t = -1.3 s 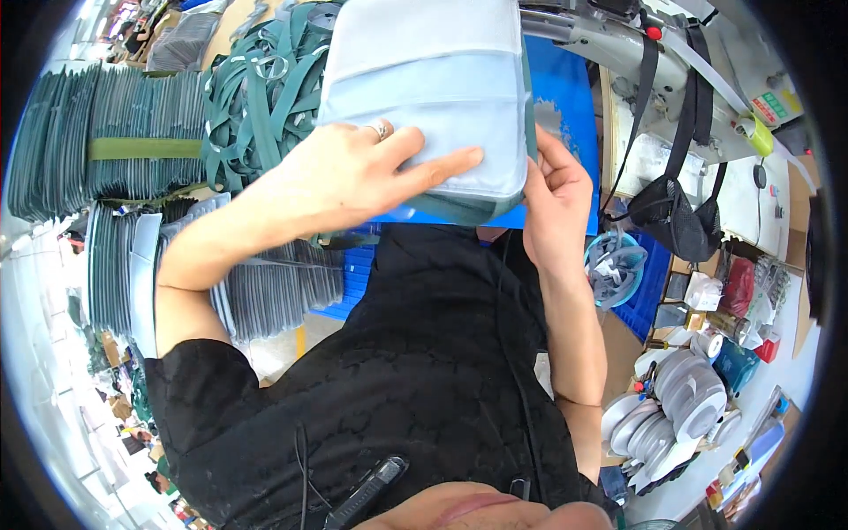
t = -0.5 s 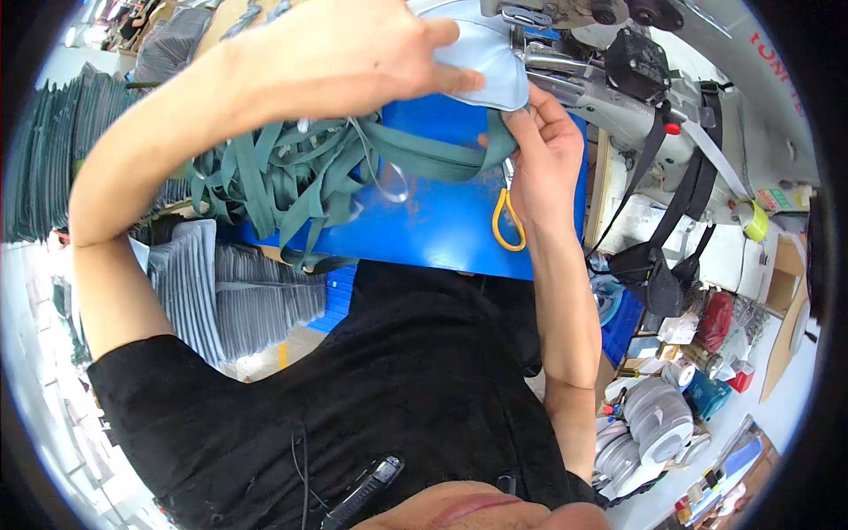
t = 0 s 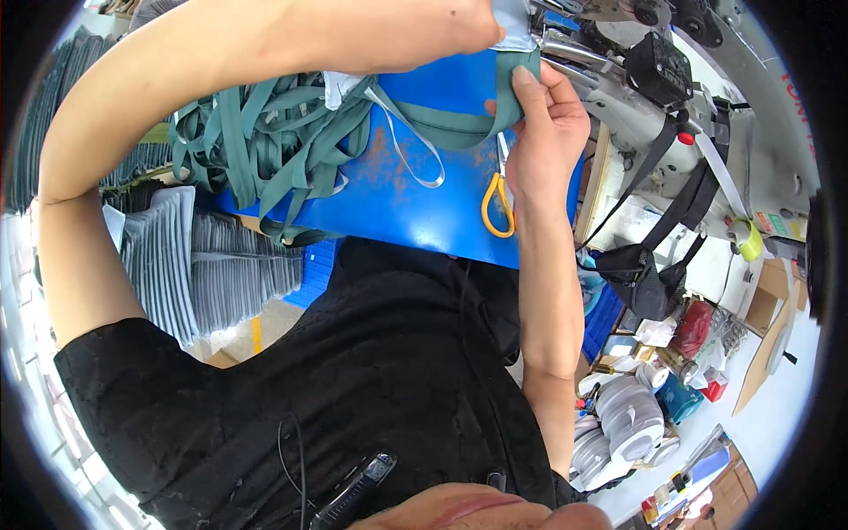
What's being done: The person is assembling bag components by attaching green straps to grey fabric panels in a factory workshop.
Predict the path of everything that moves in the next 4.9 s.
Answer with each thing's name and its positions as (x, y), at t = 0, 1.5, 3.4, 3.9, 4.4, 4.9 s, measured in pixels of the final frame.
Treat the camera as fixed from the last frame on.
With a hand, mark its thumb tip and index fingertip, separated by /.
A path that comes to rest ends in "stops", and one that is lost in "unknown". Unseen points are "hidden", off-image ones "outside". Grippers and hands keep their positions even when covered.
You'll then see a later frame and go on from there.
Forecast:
grey and green bag panel with mesh pocket and strap edging: (504, 33) (473, 95) (414, 98) (410, 127) (437, 153) (476, 171)
left hand: (435, 32)/(449, 16) (436, 141)/(487, 104) (462, 49)/(496, 41) (475, 55)/(476, 37) (501, 76)/(522, 49) (524, 79)/(519, 56)
right hand: (522, 73)/(519, 61) (503, 127)/(518, 111) (512, 79)/(517, 65) (522, 70)/(524, 64) (525, 69)/(522, 63) (517, 108)/(523, 81)

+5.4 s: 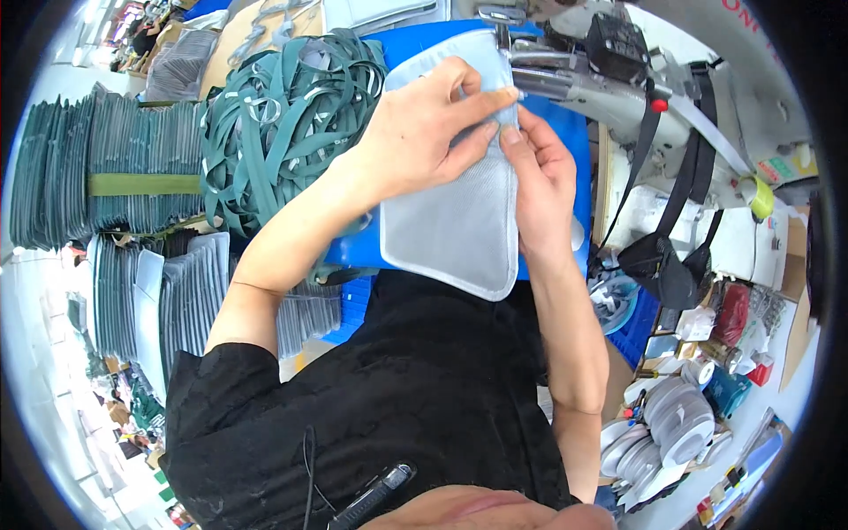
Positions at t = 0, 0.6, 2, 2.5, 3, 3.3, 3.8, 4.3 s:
grey and green bag panel with mesh pocket and strap edging: (450, 192) (442, 142) (412, 100) (399, 54) (386, 74) (352, 107) (343, 117) (417, 158)
left hand: (480, 126)/(511, 96) (379, 109)/(366, 81) (344, 69)/(337, 35) (334, 29)/(326, 5) (336, 62)/(342, 47) (298, 121)/(291, 105) (285, 132)/(279, 113) (351, 233)/(369, 199)
right hand: (508, 130)/(497, 107) (510, 79)/(496, 71) (515, 111)/(495, 91) unknown

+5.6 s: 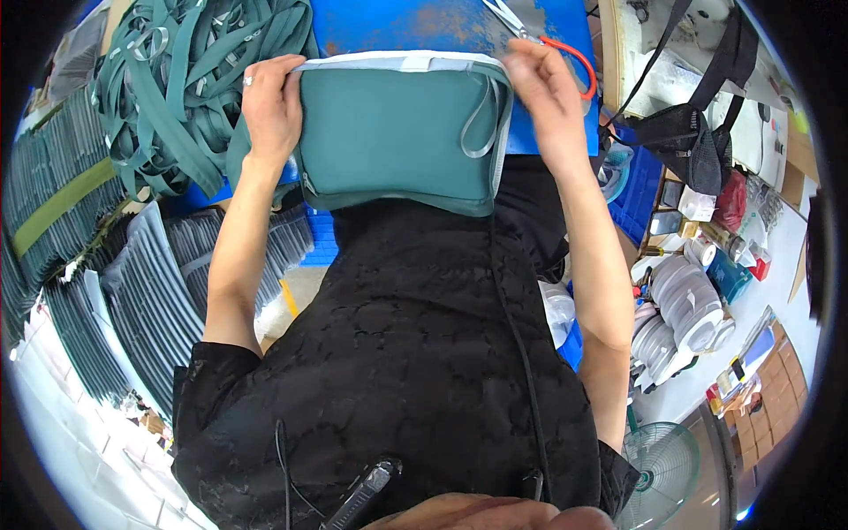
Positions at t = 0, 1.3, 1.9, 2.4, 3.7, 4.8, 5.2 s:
grey and green bag panel with mesh pocket and strap edging: (400, 132) (399, 126) (399, 142) (384, 148) (386, 50) (408, 67) (415, 65)
plain grey-blue fabric panel: hidden hidden (127, 365) (136, 318) (386, 153) (368, 162) (362, 164)
left hand: (295, 70)/(301, 59) (387, 194)/(389, 177) (125, 329)/(105, 339) (181, 336)/(169, 320) (315, 68)/(309, 65) (289, 126)/(261, 120) (289, 122)/(259, 116)
right hand: (517, 62)/(503, 49) (458, 41)/(456, 26) (400, 91)/(390, 76) (388, 51)/(363, 67) (424, 68)/(430, 58) (489, 91)/(520, 79) (494, 90)/(494, 60)

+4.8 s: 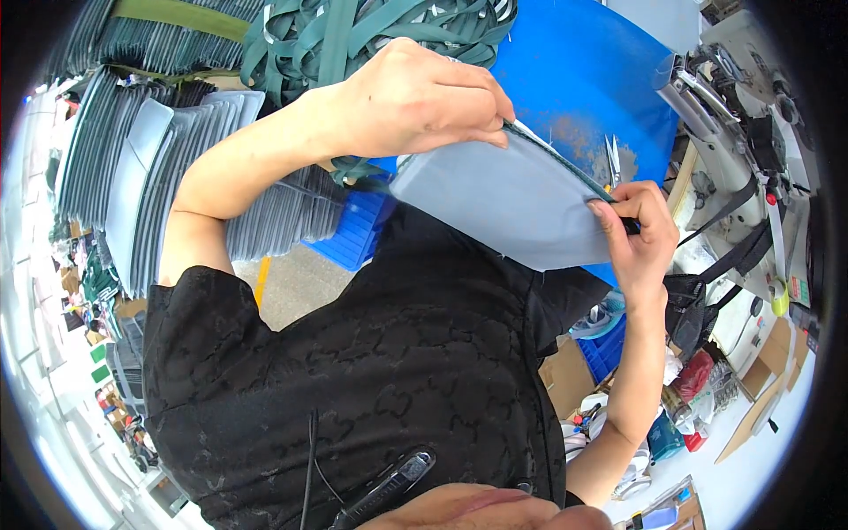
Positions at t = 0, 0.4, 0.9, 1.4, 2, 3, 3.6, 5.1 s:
grey and green bag panel with mesh pocket and strap edging: (556, 159) (564, 162) (573, 130) hidden hidden hidden (582, 136) (616, 74)
plain grey-blue fabric panel: (510, 201) (510, 200) (507, 187) (549, 108) (564, 83) (580, 61) (620, 75) (620, 27)
left hand: (490, 142)/(479, 123) (497, 140)/(484, 120) (523, 78)/(515, 65) (643, 37)/(626, 17) (659, 26)/(665, 26) (685, 25)/(701, 22) (660, 48)/(669, 11) (614, 105)/(625, 71)
right hand: (592, 206)/(615, 210) (597, 208)/(610, 191) (603, 196)/(608, 189) (640, 140)/(624, 136) (662, 116)/(644, 113) (672, 114)/(662, 98) (676, 95)/(663, 88) (666, 76)/(658, 73)

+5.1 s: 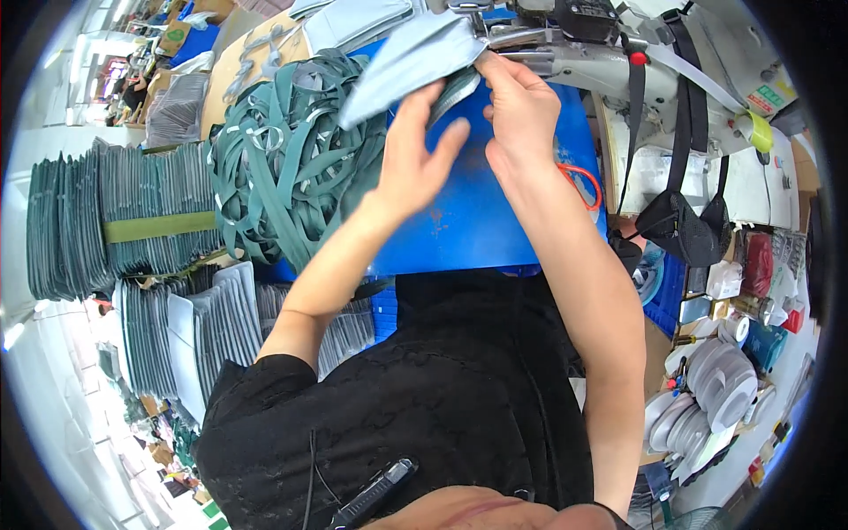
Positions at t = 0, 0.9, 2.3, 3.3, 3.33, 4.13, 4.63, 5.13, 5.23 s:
grey and green bag panel with mesh pocket and strap edging: (457, 90) (452, 101) (446, 123) (482, 171) (483, 174) (511, 133) (492, 112) (456, 100) (460, 86)
plain grey-blue fabric panel: (413, 60) (414, 61) (460, 43) (316, 132) (317, 131) (422, 93) (395, 66) (408, 68) (399, 81)
left hand: (466, 121)/(453, 86) (449, 121)/(446, 107) (401, 50)/(441, 12) (456, 109)/(451, 97) (460, 113)/(455, 101) (481, 154)/(489, 139) (468, 99)/(484, 83) (453, 122)/(453, 78) (438, 128)/(467, 95)
right hand: (485, 56)/(483, 56) (494, 58)/(489, 60) (493, 83)/(489, 69) (502, 109)/(502, 86) (503, 113)/(503, 89) (508, 150)/(509, 127) (490, 89)/(487, 77) (482, 57)/(483, 57) (484, 64)/(488, 62)

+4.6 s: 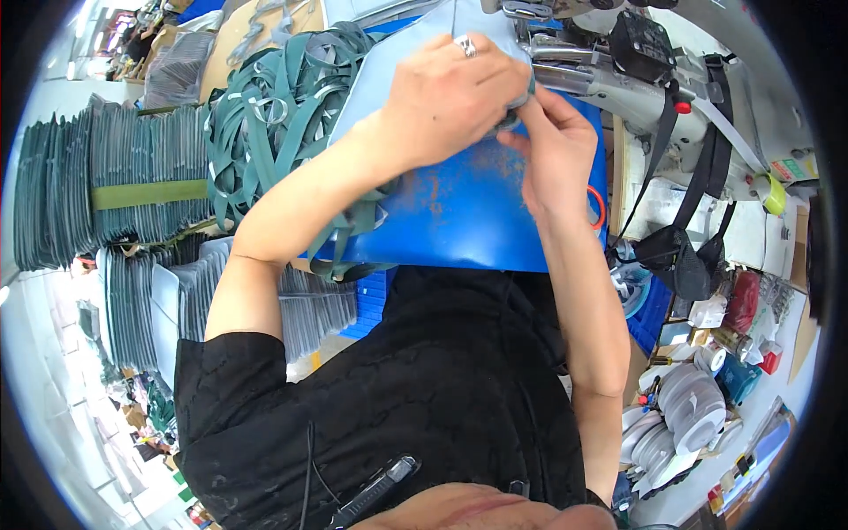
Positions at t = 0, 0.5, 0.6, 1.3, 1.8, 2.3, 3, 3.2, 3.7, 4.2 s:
grey and green bag panel with mesh pocket and strap edging: (514, 117) (476, 97) (483, 84) (451, 133) (427, 140) (427, 164) (541, 201) (544, 173) (531, 151) (516, 128)
plain grey-blue fabric panel: (417, 53) (431, 57) (419, 69) (443, 60) (485, 52) (311, 194) (467, 193) (466, 132) (437, 129) (407, 50)
left hand: (491, 100)/(511, 86) (469, 118)/(476, 73) (452, 124)/(490, 95) (427, 75)/(480, 7) (407, 63)/(485, 54) (444, 87)/(446, 66) (532, 114)/(527, 87) (525, 250)/(532, 193) (513, 218)/(535, 206) (503, 108)/(525, 97)
right hand: (515, 92)/(513, 79) (512, 58)/(512, 58) (513, 65)/(515, 63) (508, 88)/(503, 65) (516, 92)/(512, 72) (522, 71)/(516, 60) (534, 178)/(538, 144) (541, 232)/(544, 202) (532, 198)/(528, 174) (522, 101)/(514, 83)

